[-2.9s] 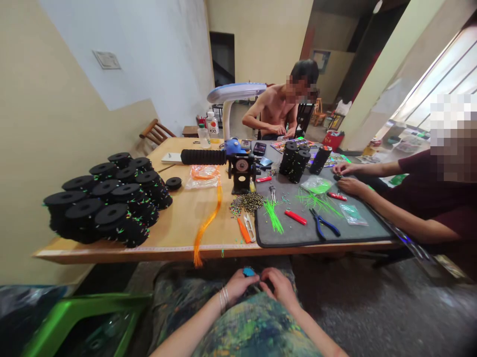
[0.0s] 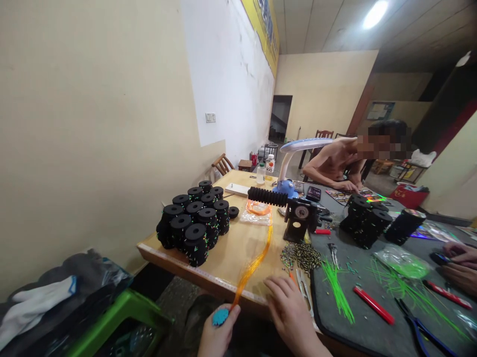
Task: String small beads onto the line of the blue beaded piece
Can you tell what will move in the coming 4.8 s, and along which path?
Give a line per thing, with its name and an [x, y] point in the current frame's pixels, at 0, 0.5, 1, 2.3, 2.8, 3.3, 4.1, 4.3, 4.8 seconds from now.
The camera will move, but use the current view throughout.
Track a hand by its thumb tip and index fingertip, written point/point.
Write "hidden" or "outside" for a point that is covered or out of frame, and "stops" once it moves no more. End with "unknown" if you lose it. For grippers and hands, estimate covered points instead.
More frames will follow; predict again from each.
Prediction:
left hand: [236, 305]/[233, 313] [235, 304]/[232, 314] [233, 300]/[227, 308] [213, 303]/[207, 307] unknown
right hand: [273, 296]/[263, 286] [260, 283]/[256, 280] [267, 309]/[256, 300] [293, 316]/[284, 309] [357, 303]/[356, 312] [353, 305]/[351, 312] [337, 326]/[341, 341] [331, 329]/[334, 344] [375, 305]/[368, 299]

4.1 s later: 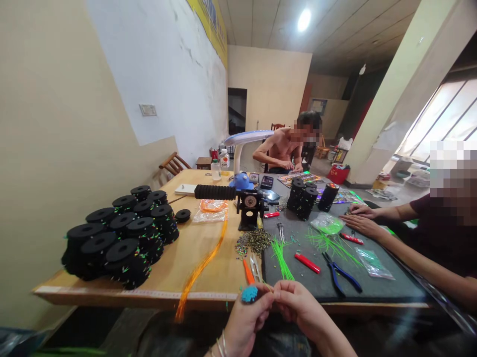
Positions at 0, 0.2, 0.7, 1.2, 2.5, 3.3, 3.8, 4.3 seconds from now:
red lighter: [307, 263] [307, 263] [305, 260] [284, 277] [255, 294] [255, 293] [255, 294] [256, 289]
left hand: [273, 292]/[270, 296] [268, 294]/[264, 302] [252, 285]/[246, 290] [246, 277]/[243, 279] [248, 275]/[244, 278] stops
right hand: [273, 292]/[278, 302] [267, 296]/[273, 307] [308, 262]/[304, 259] [276, 274]/[270, 278] [255, 271]/[251, 306] [254, 270]/[250, 306] [255, 270]/[250, 305] [255, 268]/[250, 300]

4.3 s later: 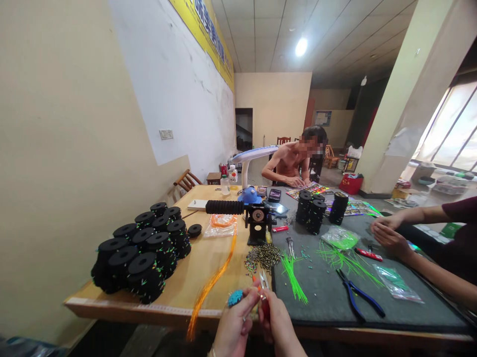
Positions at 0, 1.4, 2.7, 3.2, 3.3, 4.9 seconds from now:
red lighter: [265, 306] [263, 311] [328, 285] stops
left hand: [258, 289]/[253, 293] [259, 290]/[255, 294] [258, 300]/[254, 303] [258, 303]/[257, 303] [258, 303]/[258, 303] [222, 338]/[220, 346]
right hand: [264, 284]/[260, 319] [262, 287]/[260, 325] [268, 314]/[265, 312] [263, 311]/[259, 311] [262, 310]/[259, 312] unknown

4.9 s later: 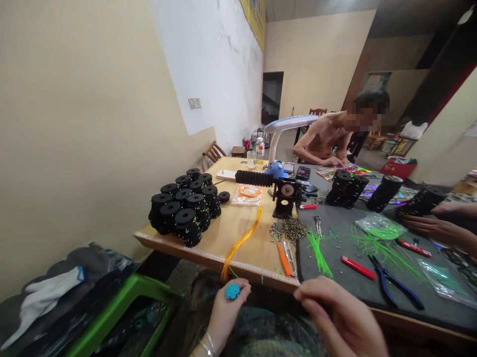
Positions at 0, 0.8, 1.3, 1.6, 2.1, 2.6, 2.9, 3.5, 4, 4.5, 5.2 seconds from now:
thin green tube: [234, 273] [243, 276] hidden hidden hidden hidden hidden hidden hidden hidden hidden
left hand: [251, 287]/[248, 291] [257, 287]/[256, 295] [246, 278]/[244, 287] [287, 272]/[283, 278] [282, 272]/[278, 277] [279, 272]/[276, 277] [273, 264]/[271, 267] [275, 267]/[272, 270] [274, 267]/[271, 263] stops

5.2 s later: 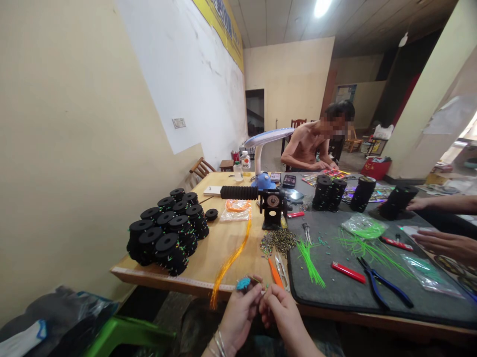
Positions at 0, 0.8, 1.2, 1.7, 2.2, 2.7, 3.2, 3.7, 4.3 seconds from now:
left hand: [262, 284]/[260, 280] [262, 284]/[261, 280] [263, 284]/[260, 279] [263, 284]/[260, 278] [262, 284]/[260, 278] [262, 285]/[259, 278] [261, 278]/[255, 273] [257, 270]/[252, 266] [255, 260]/[250, 256]
right hand: [262, 293]/[265, 305] [262, 294]/[266, 305] [262, 294]/[265, 305] [262, 294]/[265, 305] [262, 293]/[266, 305] [261, 290]/[265, 304] [263, 278]/[260, 292] [255, 275]/[261, 283] [251, 270]/[257, 274]

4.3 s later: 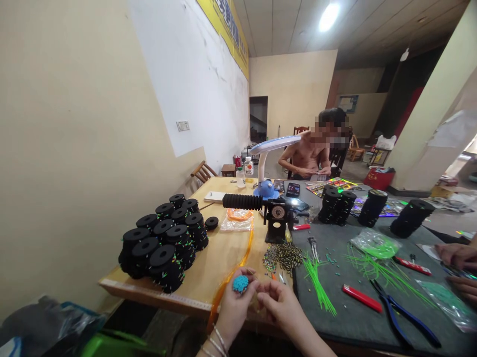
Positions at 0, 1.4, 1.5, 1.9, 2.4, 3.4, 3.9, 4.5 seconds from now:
left hand: [259, 281]/[253, 275] [258, 278]/[254, 274] [259, 279]/[255, 274] [260, 280]/[255, 274] [259, 281]/[256, 275] [278, 297]/[274, 297] [289, 322]/[286, 329] [292, 329]/[293, 333]
right hand: [254, 293]/[260, 297] [257, 293]/[263, 297] [256, 289]/[265, 298] [258, 293]/[265, 299] [260, 294]/[261, 294] [280, 286]/[274, 288] [298, 325]/[293, 294] [300, 331]/[294, 304]

